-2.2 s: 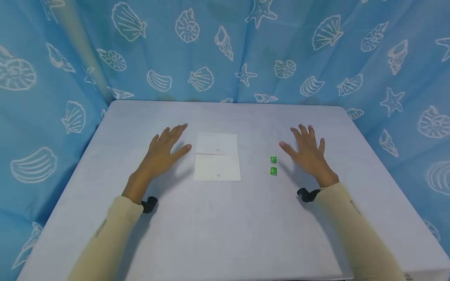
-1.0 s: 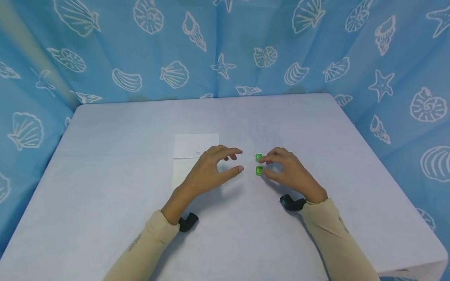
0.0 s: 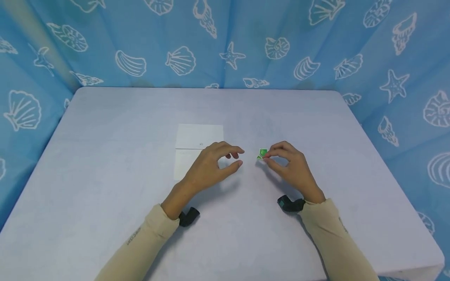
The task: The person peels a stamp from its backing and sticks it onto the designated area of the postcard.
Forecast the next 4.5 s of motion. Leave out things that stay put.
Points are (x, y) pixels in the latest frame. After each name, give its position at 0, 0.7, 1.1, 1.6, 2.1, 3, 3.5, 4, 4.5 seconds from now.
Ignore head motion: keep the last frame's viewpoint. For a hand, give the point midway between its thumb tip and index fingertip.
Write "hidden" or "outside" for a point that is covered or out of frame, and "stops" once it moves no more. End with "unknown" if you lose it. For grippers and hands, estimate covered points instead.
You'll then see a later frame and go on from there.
green postage stamp: (260, 158) (247, 154) (237, 155) (228, 157) stops
left hand: (245, 158) (228, 163) (227, 163) (226, 163) (227, 163) (225, 165) stops
right hand: (267, 159) (254, 156) (245, 158) (236, 160) (233, 162) stops

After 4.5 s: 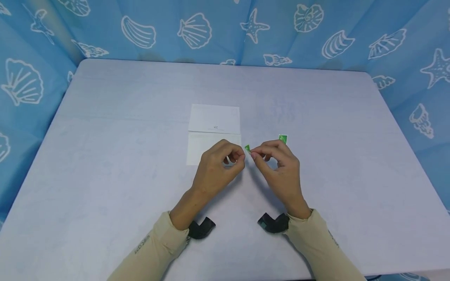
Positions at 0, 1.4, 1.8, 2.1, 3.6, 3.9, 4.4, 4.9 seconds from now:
green postage stamp: (247, 148) (249, 150) (252, 148) (257, 146) (248, 152) (249, 152) (248, 152) (255, 151)
left hand: (244, 157) (243, 155) (243, 156) (246, 158) (246, 152) (246, 154) (245, 154) (214, 133)
right hand: (255, 154) (257, 153) (261, 152) (265, 150) (257, 158) (257, 158) (256, 155) (263, 153)

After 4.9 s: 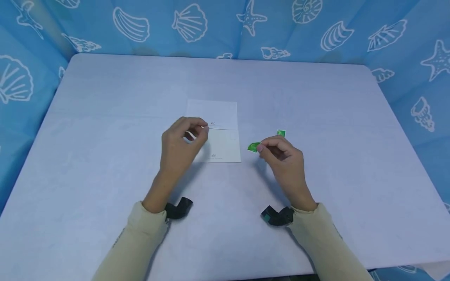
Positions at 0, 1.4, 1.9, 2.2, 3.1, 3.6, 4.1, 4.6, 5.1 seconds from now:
green postage stamp: (253, 147) (247, 144) (246, 128) (245, 127) (239, 119) (237, 116) (235, 112) (233, 109) (232, 107)
left hand: (211, 129) (190, 116) stops
right hand: (261, 148) (253, 144) (252, 128) (252, 127) (246, 119) (244, 115) (242, 112) (240, 109) (238, 107)

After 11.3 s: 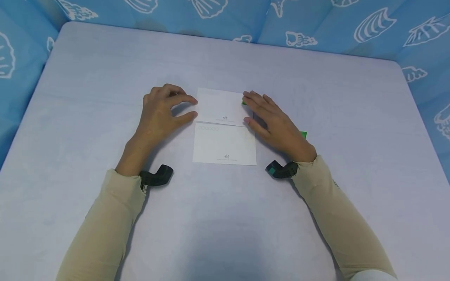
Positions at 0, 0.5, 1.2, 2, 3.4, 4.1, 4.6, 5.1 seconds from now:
left hand: (199, 111) (200, 110) (200, 110) (201, 110) (202, 109) (242, 127) (259, 141) (272, 151)

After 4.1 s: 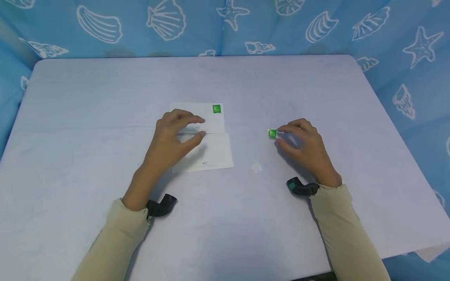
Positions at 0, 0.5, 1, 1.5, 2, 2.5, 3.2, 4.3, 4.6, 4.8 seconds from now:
green postage stamp: (272, 133) (272, 133) (272, 132) (273, 132) (272, 131) (261, 134) (241, 139) (231, 148) stops
left hand: (208, 131) (226, 141) (239, 149) (238, 150) (237, 152) (235, 153) (231, 157) stops
right hand: (281, 137) (280, 139) (279, 138) (276, 139) (277, 137) (270, 138) (249, 145) (238, 157) stops

